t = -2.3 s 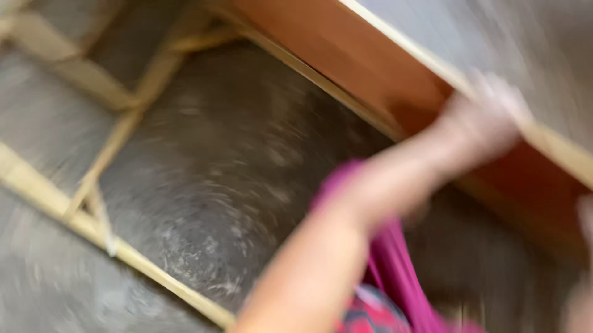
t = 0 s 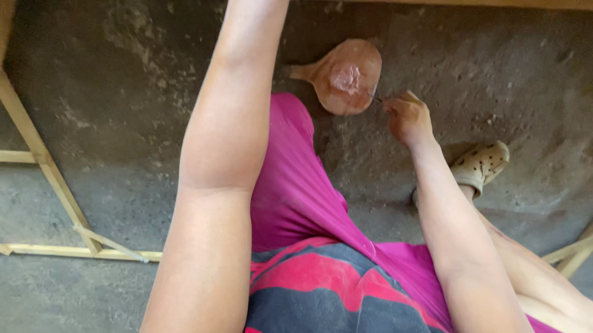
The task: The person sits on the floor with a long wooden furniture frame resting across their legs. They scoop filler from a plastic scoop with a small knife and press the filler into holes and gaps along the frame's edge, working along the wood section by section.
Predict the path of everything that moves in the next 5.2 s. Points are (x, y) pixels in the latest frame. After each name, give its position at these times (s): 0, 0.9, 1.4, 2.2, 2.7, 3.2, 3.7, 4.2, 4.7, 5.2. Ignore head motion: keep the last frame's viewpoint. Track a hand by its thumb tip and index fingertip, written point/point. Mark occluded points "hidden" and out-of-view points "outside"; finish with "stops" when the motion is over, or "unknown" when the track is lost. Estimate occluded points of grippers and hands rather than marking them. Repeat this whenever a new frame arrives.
small metal putty knife: (380, 101) (373, 102) (372, 103) outside outside outside outside outside outside outside
right hand: (389, 109)/(384, 106) (390, 108)/(384, 104) (382, 111)/(377, 105) outside outside outside outside outside outside outside

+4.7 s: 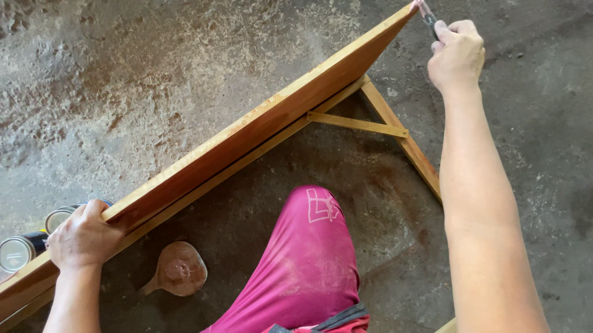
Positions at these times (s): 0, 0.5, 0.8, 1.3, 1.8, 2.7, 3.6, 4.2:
small metal putty knife: (430, 19) (414, 34) (397, 39) (407, 34) (387, 56) (380, 41) (331, 87) (334, 71)
right hand: (448, 43)/(443, 23) (435, 49)/(426, 38) (408, 59)/(409, 39) (426, 50)/(421, 40) (405, 76)/(399, 59) (393, 69)/(388, 56) (353, 98)/(348, 87) (351, 93)/(344, 78)

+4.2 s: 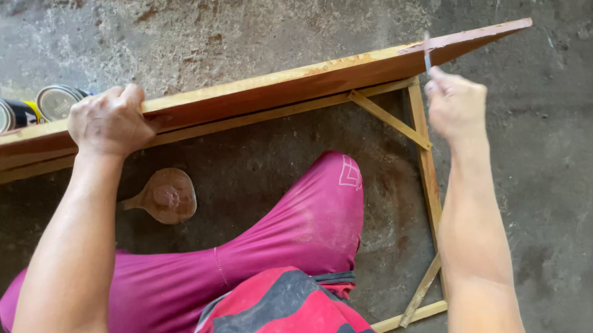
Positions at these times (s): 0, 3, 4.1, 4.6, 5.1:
small metal putty knife: (427, 57) (209, 199) (395, 79) (397, 78) (409, 72)
left hand: (134, 111)/(134, 112) (119, 114)/(104, 110) (134, 123)/(91, 128) stops
right hand: (433, 86)/(433, 69) (213, 201)/(212, 199) (389, 108)/(397, 92) (405, 103)/(406, 88) (411, 101)/(406, 83)

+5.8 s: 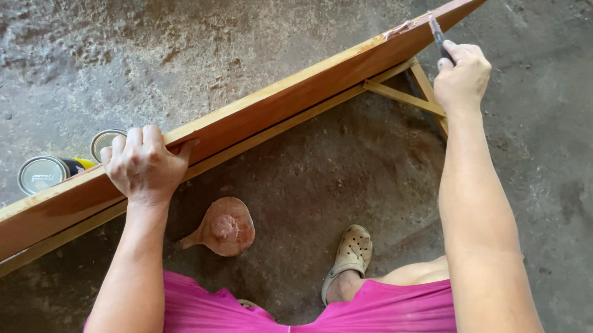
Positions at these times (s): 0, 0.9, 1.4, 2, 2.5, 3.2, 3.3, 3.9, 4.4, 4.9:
small metal putty knife: (438, 37) (405, 41) (408, 42) (376, 68) (373, 64) (346, 73) (342, 78) (335, 84) (345, 77) (337, 85)
left hand: (189, 143)/(158, 151) (194, 141)/(160, 147) (197, 138)/(161, 144) (194, 136)/(164, 143) (198, 132)/(166, 143) (199, 131)/(168, 138) (200, 133)/(170, 138) stops
right hand: (441, 65)/(440, 45) (417, 63)/(411, 47) (423, 63)/(416, 49) (395, 87)/(391, 72) (391, 83)/(387, 72) (363, 98)/(360, 82) (363, 98)/(358, 84) (343, 101)/(340, 90) (362, 95)/(356, 78) (356, 112)/(348, 94)

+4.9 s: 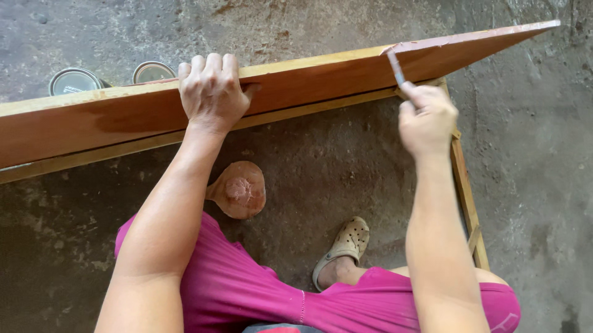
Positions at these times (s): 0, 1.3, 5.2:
small metal putty knife: (397, 71) (369, 74) (283, 177)
left hand: (254, 82)/(230, 76) (257, 79)/(233, 73) (195, 80)/(178, 81)
right hand: (408, 102)/(405, 83) (376, 98)/(376, 81) (294, 183)/(290, 176)

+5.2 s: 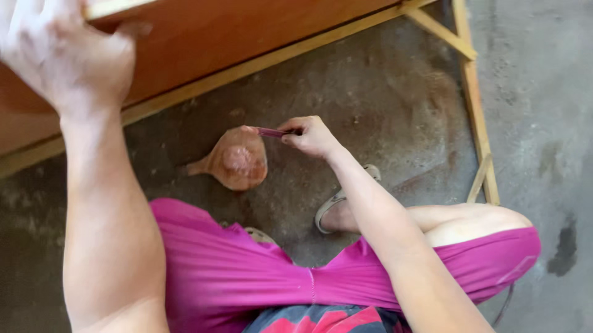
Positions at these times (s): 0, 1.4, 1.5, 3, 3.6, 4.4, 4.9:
small metal putty knife: (271, 132) outside outside (252, 3) outside (229, 30) (212, 26)
left hand: (126, 22)/(99, 26) (149, 29)/(106, 32) (150, 29)/(108, 32) (154, 25)/(107, 25) (141, 29)/(100, 8) (54, 59)/outside (58, 62)/outside
right hand: (284, 138)/(279, 130) outside (339, 17)/outside (288, 32)/(277, 9) (297, 21)/outside (260, 76)/(250, 48) (247, 60)/(238, 36)

